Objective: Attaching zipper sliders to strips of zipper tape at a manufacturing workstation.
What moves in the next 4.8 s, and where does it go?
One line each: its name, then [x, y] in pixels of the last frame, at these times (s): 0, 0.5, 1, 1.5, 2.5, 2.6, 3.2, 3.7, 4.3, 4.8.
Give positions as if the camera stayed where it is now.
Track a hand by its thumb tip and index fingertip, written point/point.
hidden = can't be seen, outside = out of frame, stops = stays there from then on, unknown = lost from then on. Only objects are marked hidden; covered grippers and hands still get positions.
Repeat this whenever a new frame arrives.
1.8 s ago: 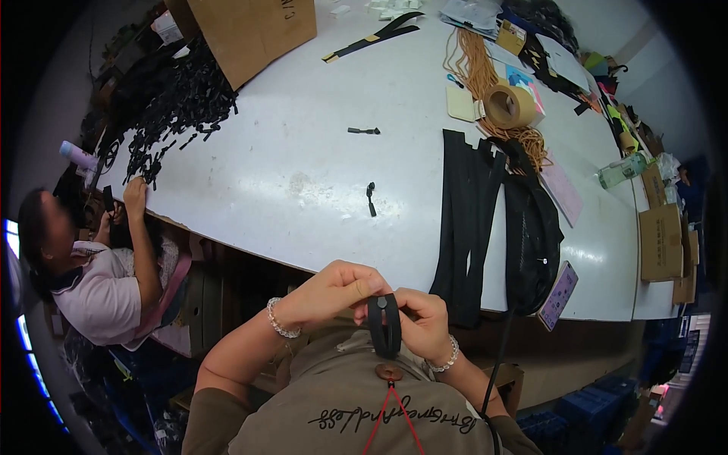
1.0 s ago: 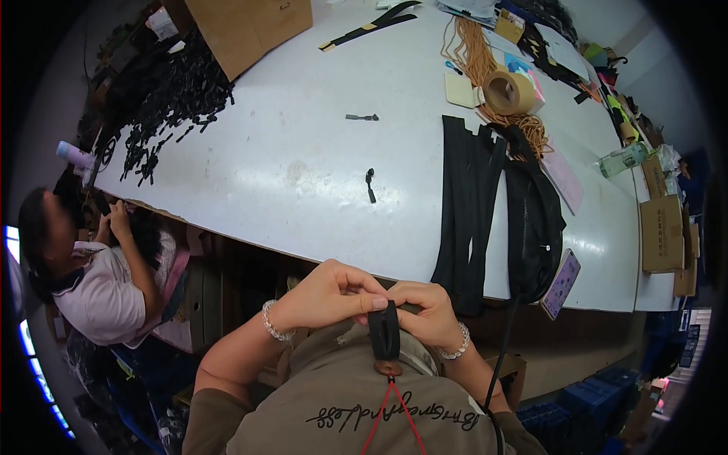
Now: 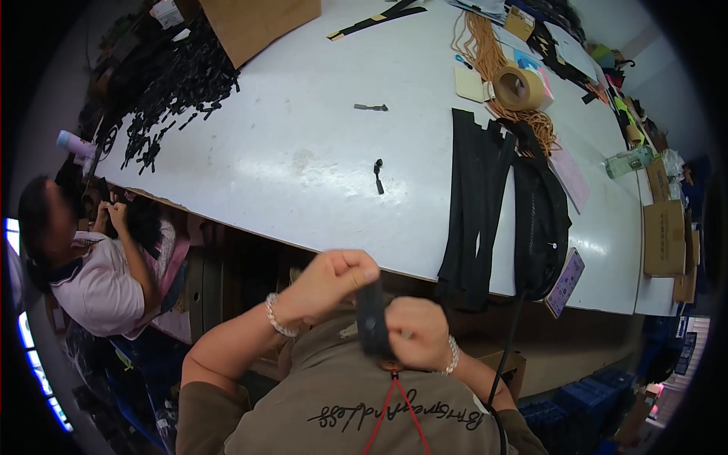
black zipper tape with slider: [373, 324] [384, 311] [392, 311] [385, 285] [256, 147] [274, 136] [308, 128] stops
black zipper tape strip: hidden hidden hidden hidden hidden hidden hidden [489, 199] [468, 243] [415, 265]
black zipper slider with pull: [379, 176] [379, 176] [379, 176] [379, 176] [379, 176] [379, 176] [379, 176] [384, 199] [439, 236] hidden
left hand: [377, 269]/[375, 282] [366, 274]/[390, 271] [397, 272]/[409, 274] [381, 218]/[395, 231] [254, 84]/[276, 91] [271, 73]/[285, 88] [362, 181]/[370, 159] [377, 181]/[388, 177] [456, 193]/[468, 206] [441, 227]/[455, 252]
right hand: [382, 327]/[376, 322] [387, 310]/[382, 313] [393, 296]/[385, 299] [390, 273]/[382, 274] [420, 286]/[421, 274] [422, 283]/[423, 271] [464, 203]/[479, 199] [482, 208]/[481, 211] [484, 252]/[484, 246] [465, 268]/[456, 262]

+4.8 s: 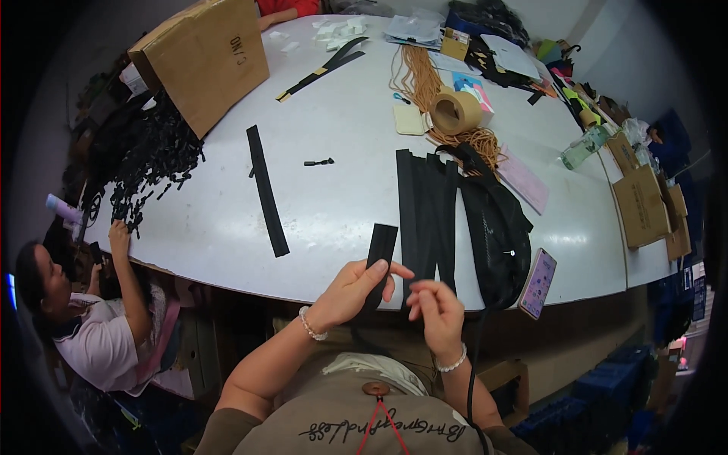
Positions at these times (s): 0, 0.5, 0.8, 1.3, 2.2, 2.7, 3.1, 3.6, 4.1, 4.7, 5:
black zipper tape strip: [371, 298] [372, 317] [392, 291] [364, 359] [381, 307] [381, 320] [374, 322] [367, 321] [390, 318] [389, 318] [394, 322]
left hand: [386, 261]/[408, 280] [387, 294]/[408, 314] [350, 330]/[356, 335] [315, 315]/[311, 306] [374, 284]/[373, 289] [382, 296]/[375, 309] [363, 281]/[374, 293] [356, 271]/[366, 280] [333, 446]/[323, 445] [328, 354]/[342, 322] [349, 301]/[361, 266]
right hand: [422, 294]/[413, 289] [403, 267]/[397, 264] [489, 232]/[479, 228] [404, 342]/[400, 329] [399, 289]/[387, 286] [386, 294]/[391, 309] [395, 283]/[385, 299] [367, 302]/[369, 295] [393, 287]/[395, 282] [391, 294]/[390, 288] [394, 302]/[394, 294]

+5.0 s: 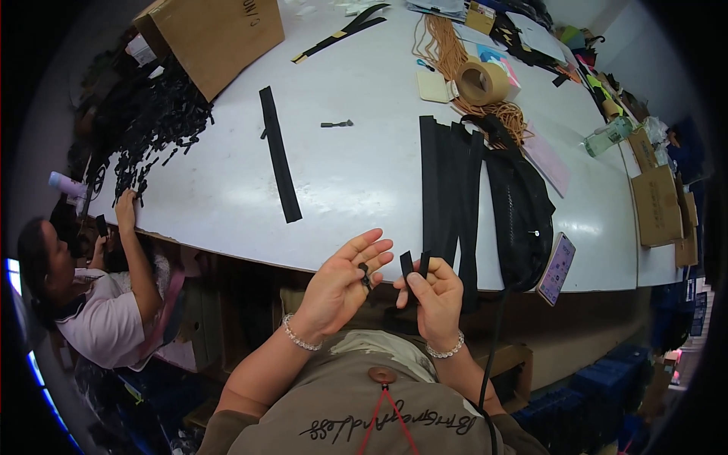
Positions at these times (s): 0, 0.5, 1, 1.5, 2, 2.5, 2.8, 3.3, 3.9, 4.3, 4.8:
black zipper tape strip: [412, 298] [405, 301] [398, 282] [414, 295] [408, 304] [409, 304] [408, 305] [408, 307] [410, 309] [410, 313] [396, 321]
black zipper slider with pull: [365, 275] [371, 270] [381, 269] [391, 268] [390, 270] [394, 274] [392, 277] [393, 279] [395, 282] [395, 285] [392, 275]
left hand: [365, 273]/[379, 235] [375, 274]/[377, 223] [376, 282]/[393, 226] [387, 273]/[394, 256] [384, 270]/[394, 261] [386, 276]/[397, 267] [384, 279]/[395, 270] [385, 280]/[395, 272] [386, 284]/[397, 275] [386, 286]/[396, 279] [387, 286]/[398, 268]
right hand: [413, 276]/[413, 268] [400, 281]/[397, 280] [388, 280]/[385, 272] [416, 269]/[411, 269] [402, 284]/[397, 291] [406, 285]/[405, 296] [404, 288]/[407, 299] [403, 287]/[402, 295] [404, 290]/[403, 298] [405, 291]/[404, 300] [397, 285]/[392, 291]

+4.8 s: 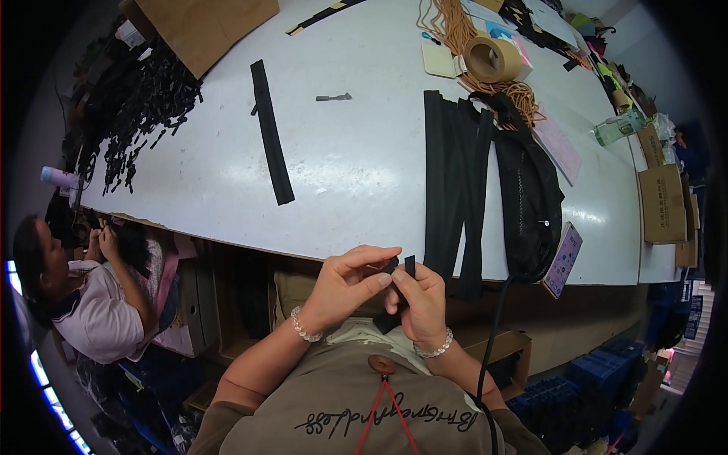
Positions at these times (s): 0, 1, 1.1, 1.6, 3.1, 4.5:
black zipper tape strip: [396, 313] [406, 279] [396, 293] [390, 288] [391, 289] [397, 279]
black zipper slider with pull: [392, 264] [392, 251] [390, 248] [386, 261] [389, 261] [397, 257]
left hand: [387, 276]/[399, 257] [385, 259]/[396, 243] [383, 257]/[396, 243] [382, 269]/[394, 251] [385, 275]/[384, 270] [393, 268]/[391, 259]
right hand: [398, 275]/[392, 280] [397, 268]/[400, 262] [398, 265]/[403, 255] [401, 261]/[400, 246] [404, 268]/[405, 256] [403, 261]/[406, 251]

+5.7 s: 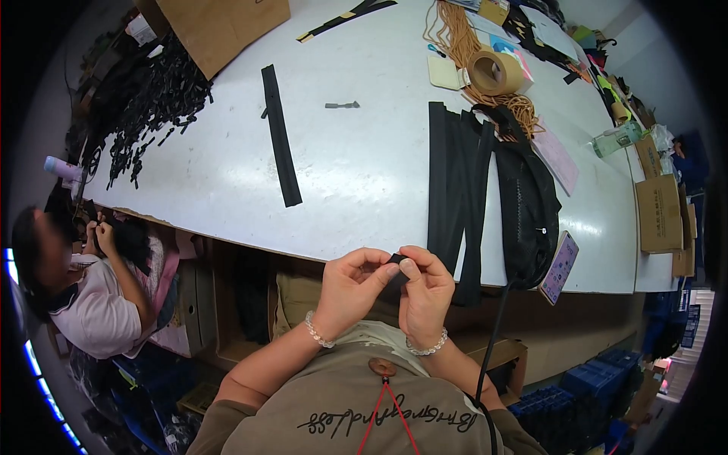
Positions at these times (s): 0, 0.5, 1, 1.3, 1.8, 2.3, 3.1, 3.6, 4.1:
black zipper tape strip: [395, 284] [396, 282] [397, 283] [392, 279] [383, 283] [379, 288] [375, 294] [378, 296] [381, 296]
black zipper slider with pull: [396, 259] [393, 256] [394, 256] [388, 250] [379, 246] [380, 252] [380, 259] [381, 267] [384, 273]
left hand: [393, 270]/[392, 264] [390, 265]/[388, 260] [391, 267]/[389, 261] [390, 262]/[390, 252] [381, 257]/[384, 240] [376, 261]/[384, 251] [375, 263]/[385, 254] [379, 272]/[382, 263] [380, 278]/[383, 271]
right hand: [404, 265]/[406, 251] [403, 263]/[403, 251] [404, 262]/[403, 252] [407, 259]/[408, 246] [401, 268]/[397, 268] [405, 259]/[399, 272] [397, 264]/[395, 276] [392, 276]/[395, 282] [391, 277]/[395, 283]

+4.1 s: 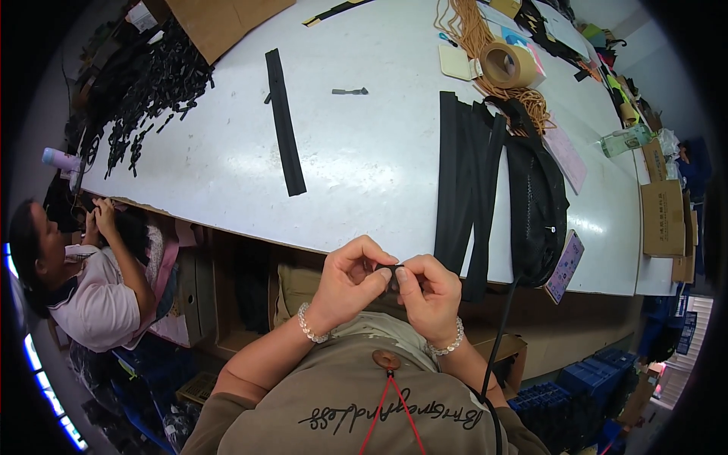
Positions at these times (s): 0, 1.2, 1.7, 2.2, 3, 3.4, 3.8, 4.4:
black zipper tape strip: [388, 292] [394, 286] [392, 296] [390, 290] [396, 298] [380, 301] [376, 297] [371, 301]
left hand: [387, 274]/[391, 266] [391, 279]/[392, 267] [387, 288]/[387, 280] [391, 285]/[389, 278] [385, 298]/[387, 295] [378, 287]/[377, 287] [378, 278]/[378, 278] [376, 278]/[376, 277]
right hand: [399, 273]/[402, 279] [406, 272]/[406, 274] [406, 285]/[409, 276] [399, 286]/[400, 270] [397, 305]/[409, 284] [391, 285]/[390, 286] [392, 276]/[390, 276] [394, 272]/[392, 274]

